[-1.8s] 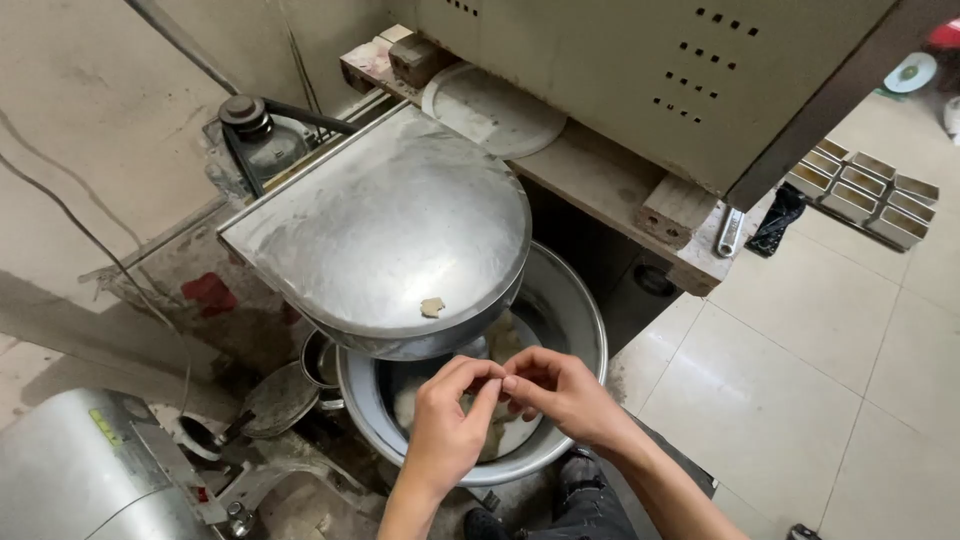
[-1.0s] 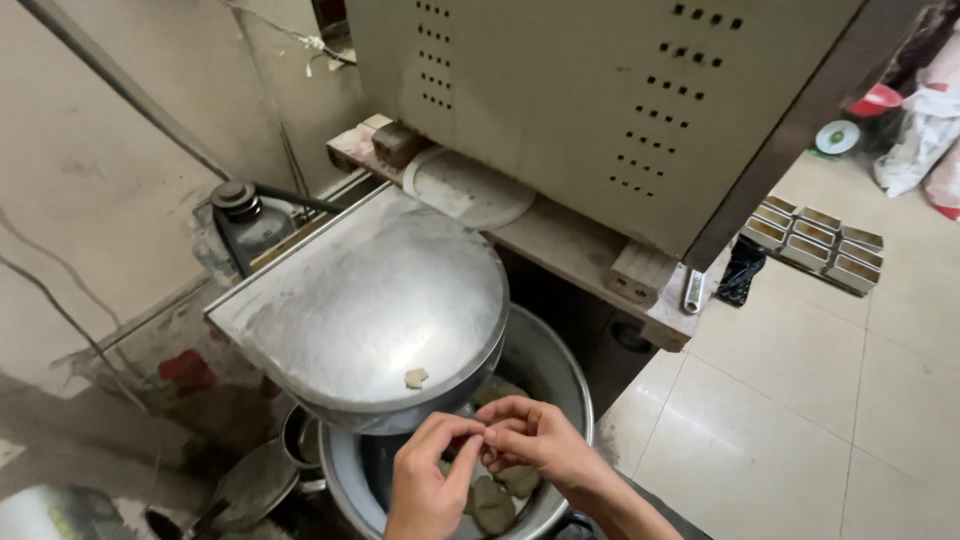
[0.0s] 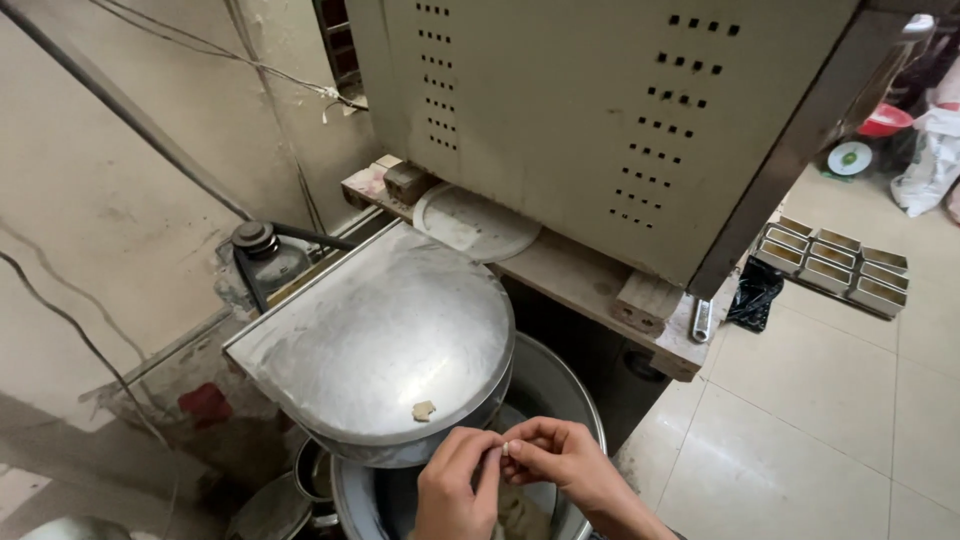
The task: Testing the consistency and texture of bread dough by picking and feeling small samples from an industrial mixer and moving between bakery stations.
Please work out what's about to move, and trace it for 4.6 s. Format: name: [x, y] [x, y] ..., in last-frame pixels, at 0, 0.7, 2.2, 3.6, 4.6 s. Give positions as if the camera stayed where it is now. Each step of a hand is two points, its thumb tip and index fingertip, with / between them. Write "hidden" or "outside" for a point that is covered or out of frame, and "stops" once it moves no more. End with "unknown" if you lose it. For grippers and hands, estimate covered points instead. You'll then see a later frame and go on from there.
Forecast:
small pinch of dough: [504, 447] [513, 444] [525, 451] stops
left hand: [495, 445]/[502, 444] [505, 443]/[510, 445] [518, 452]/[521, 450] [522, 456]/[518, 439] [515, 455]/[526, 451]
right hand: [506, 445]/[500, 447] [521, 445]/[517, 438] [526, 442]/[518, 427] [525, 448]/[520, 434] [525, 455]/[522, 454]

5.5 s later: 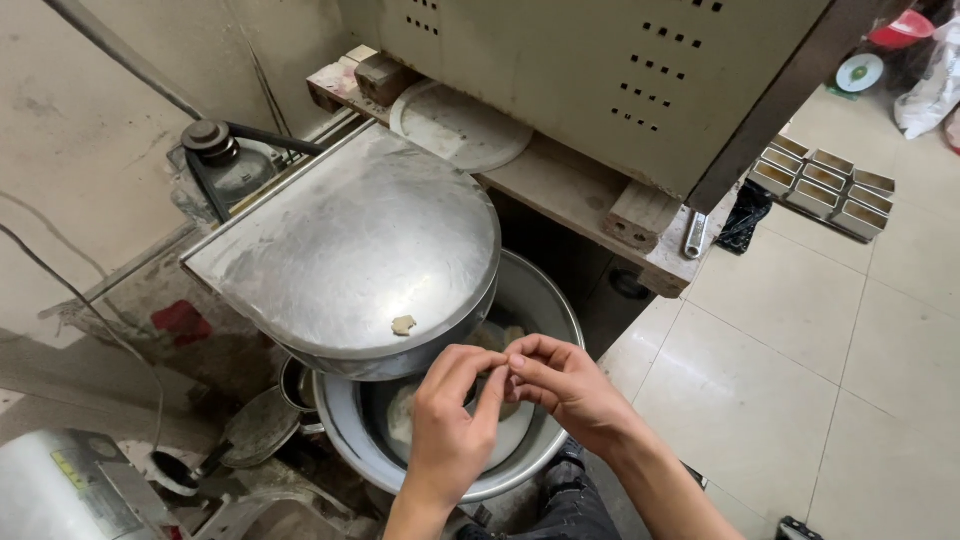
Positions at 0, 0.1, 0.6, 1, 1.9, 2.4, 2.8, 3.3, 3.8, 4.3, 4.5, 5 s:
small pinch of dough: [507, 361] [507, 361] [506, 367] [510, 367] [523, 383] [537, 378] [581, 353] [618, 356] [605, 345] [533, 359] [492, 376] hidden
left hand: [505, 370]/[508, 368] [501, 368]/[507, 367] [500, 371]/[506, 372] [509, 373]/[508, 361] [517, 386]/[521, 388] [533, 385]/[538, 387] [584, 353]/[585, 361] [630, 356]/[628, 342] [614, 344]/[613, 347] [538, 363]/[539, 347] [493, 380]/[494, 378] [434, 433]/[434, 405]
right hand: [510, 360]/[508, 363] [514, 354]/[508, 366] [512, 365]/[506, 369] [515, 364]/[508, 355] [526, 380]/[517, 382] [540, 376]/[534, 381] [579, 352]/[567, 356] [615, 352]/[597, 351] [604, 352]/[586, 343] [534, 355]/[525, 350] [519, 377]/[507, 373] [527, 396]/[518, 398]

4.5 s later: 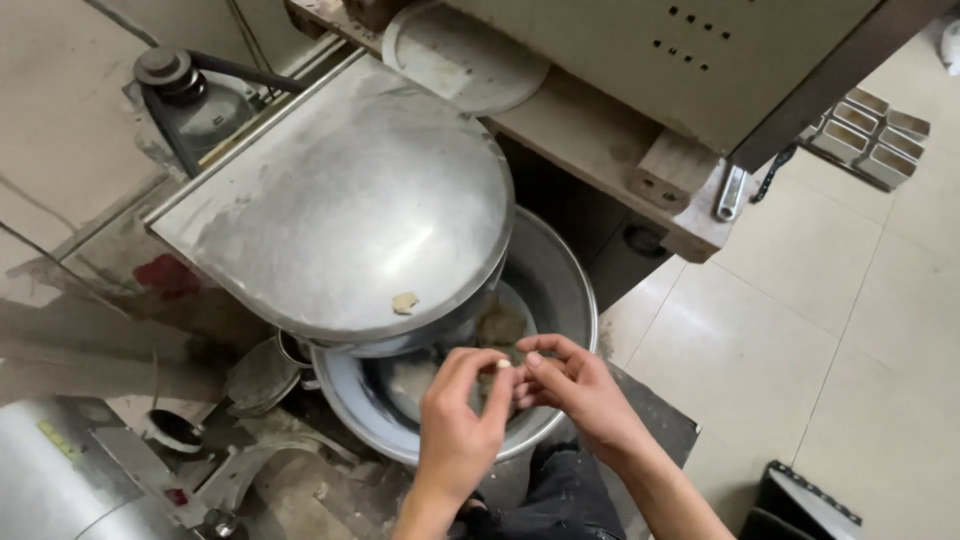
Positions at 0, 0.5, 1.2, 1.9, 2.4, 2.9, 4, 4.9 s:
flat beige dough scrap: [403, 303] [403, 303] [473, 333] [393, 334] [394, 306] [384, 307] stops
small pinch of dough: hidden hidden hidden [466, 408] [495, 355] [474, 362] [480, 374] [476, 378]
left hand: [505, 368]/[506, 365] [438, 411]/[438, 381] [468, 339]/[475, 317] [395, 338]/[396, 324] [388, 313]/[396, 295] [467, 373]/[476, 359] [477, 386]/[487, 365] [464, 381]/[473, 376]
right hand: [531, 357]/[517, 350] [537, 373]/[527, 372] [514, 347]/[500, 335] [466, 406]/[470, 418] [496, 361]/[493, 357] [477, 364]/[473, 357] [486, 367]/[480, 367] [482, 372]/[474, 374]

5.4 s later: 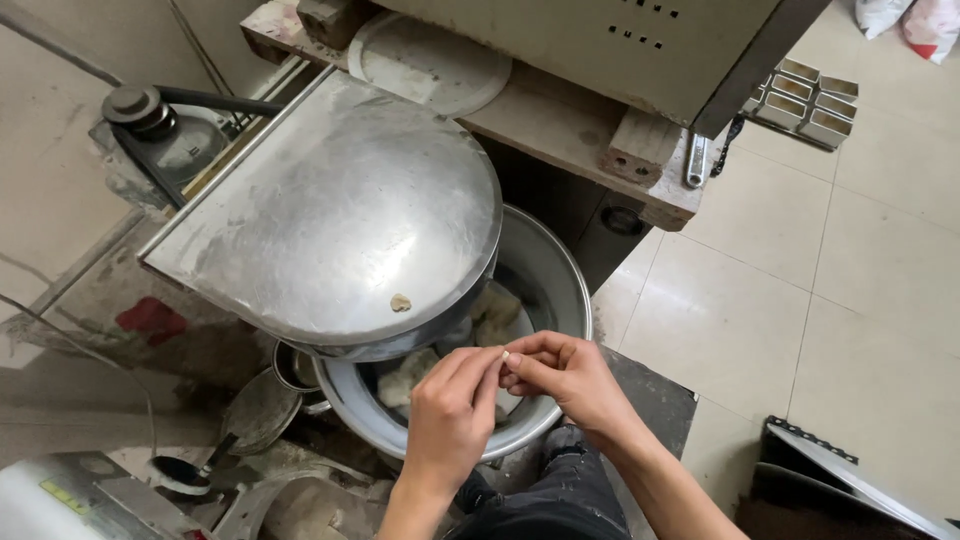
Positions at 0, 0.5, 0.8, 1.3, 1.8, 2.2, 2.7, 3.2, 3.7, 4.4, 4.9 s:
left hand: [497, 364]/[504, 351] [507, 369]/[511, 357] [512, 370]/[515, 370] [509, 360]/[509, 361] [510, 361]/[509, 367] [502, 356]/[505, 352] [511, 359]/[508, 359] [508, 360]/[511, 356] [505, 356]/[505, 359] [510, 357]/[506, 343] [510, 357]/[512, 351]
right hand: [509, 362]/[503, 357] [518, 358]/[514, 345] [521, 357]/[516, 346] [516, 354]/[508, 358] [514, 350]/[505, 346] [511, 353]/[503, 356] [516, 347]/[508, 340] [515, 353]/[508, 352] [512, 350]/[504, 351] [517, 351]/[509, 335] [517, 346]/[509, 346]

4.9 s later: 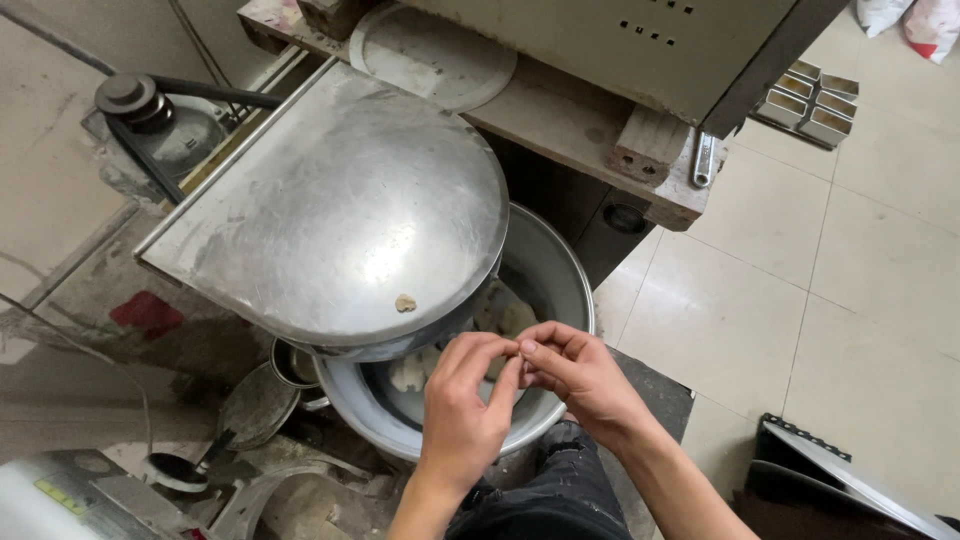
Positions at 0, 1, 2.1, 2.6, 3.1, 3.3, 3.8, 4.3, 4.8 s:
small pinch of dough: [521, 353] [520, 352] [519, 355] [531, 349] [574, 316] [590, 310] [601, 310] [605, 302] [594, 296]
left hand: [518, 359]/[520, 353] [511, 356]/[515, 354] [513, 359]/[516, 358] [521, 353]/[528, 354] [574, 316]/[577, 319] [594, 307]/[593, 308] [606, 307]/[608, 310] [610, 299]/[612, 299] [603, 294]/[592, 281]
right hand: [523, 347]/[515, 347] [525, 346]/[518, 351] [522, 355]/[515, 342] [534, 346]/[525, 352] [575, 320]/[568, 322] [591, 313]/[581, 314] [601, 315]/[592, 317] [604, 303]/[593, 308] [595, 298]/[584, 296]

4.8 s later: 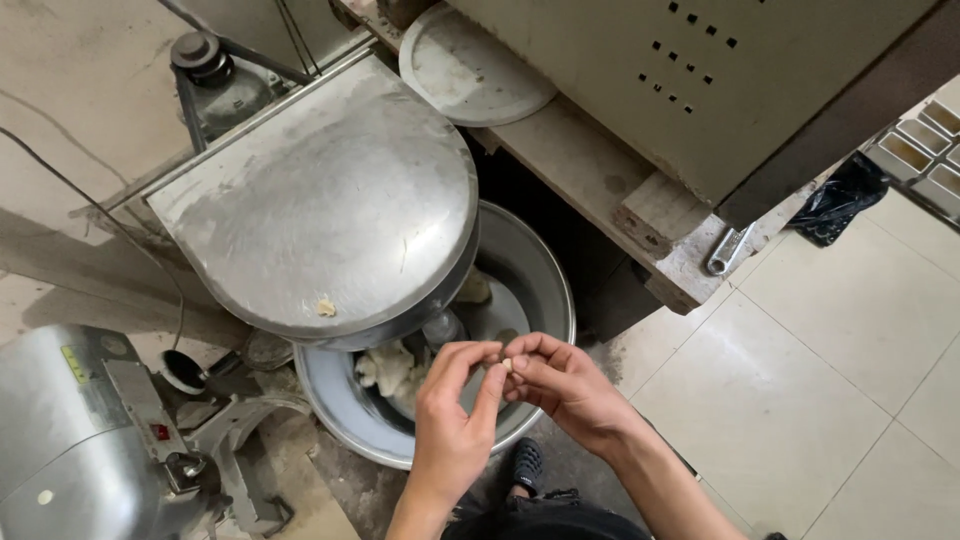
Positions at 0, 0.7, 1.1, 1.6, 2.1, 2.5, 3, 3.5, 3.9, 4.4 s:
flat beige dough scrap: [326, 306] [326, 306] [326, 306] [326, 306] [326, 306] [326, 306] [325, 302] [472, 358] [475, 362] [438, 339]
small pinch of dough: [506, 363] [508, 371] [514, 372] [503, 379] [426, 389] hidden hidden hidden hidden hidden
left hand: [499, 368]/[500, 349] [496, 371]/[499, 373] [507, 381]/[512, 368] [506, 386]/[507, 371] [432, 402]/[424, 370] [412, 390]/[401, 359] [327, 308]/[294, 285] [471, 361]/[485, 339] [477, 371]/[491, 339] [433, 339]/[438, 332]
right hand: [513, 364]/[507, 357] [515, 366]/[499, 358] [518, 364]/[510, 356] [508, 371]/[498, 362] [527, 358]/[514, 356] [535, 353]/[534, 365] [549, 341]/[544, 368] [475, 353]/[461, 358] [483, 357]/[470, 354] [474, 366]/[481, 378]

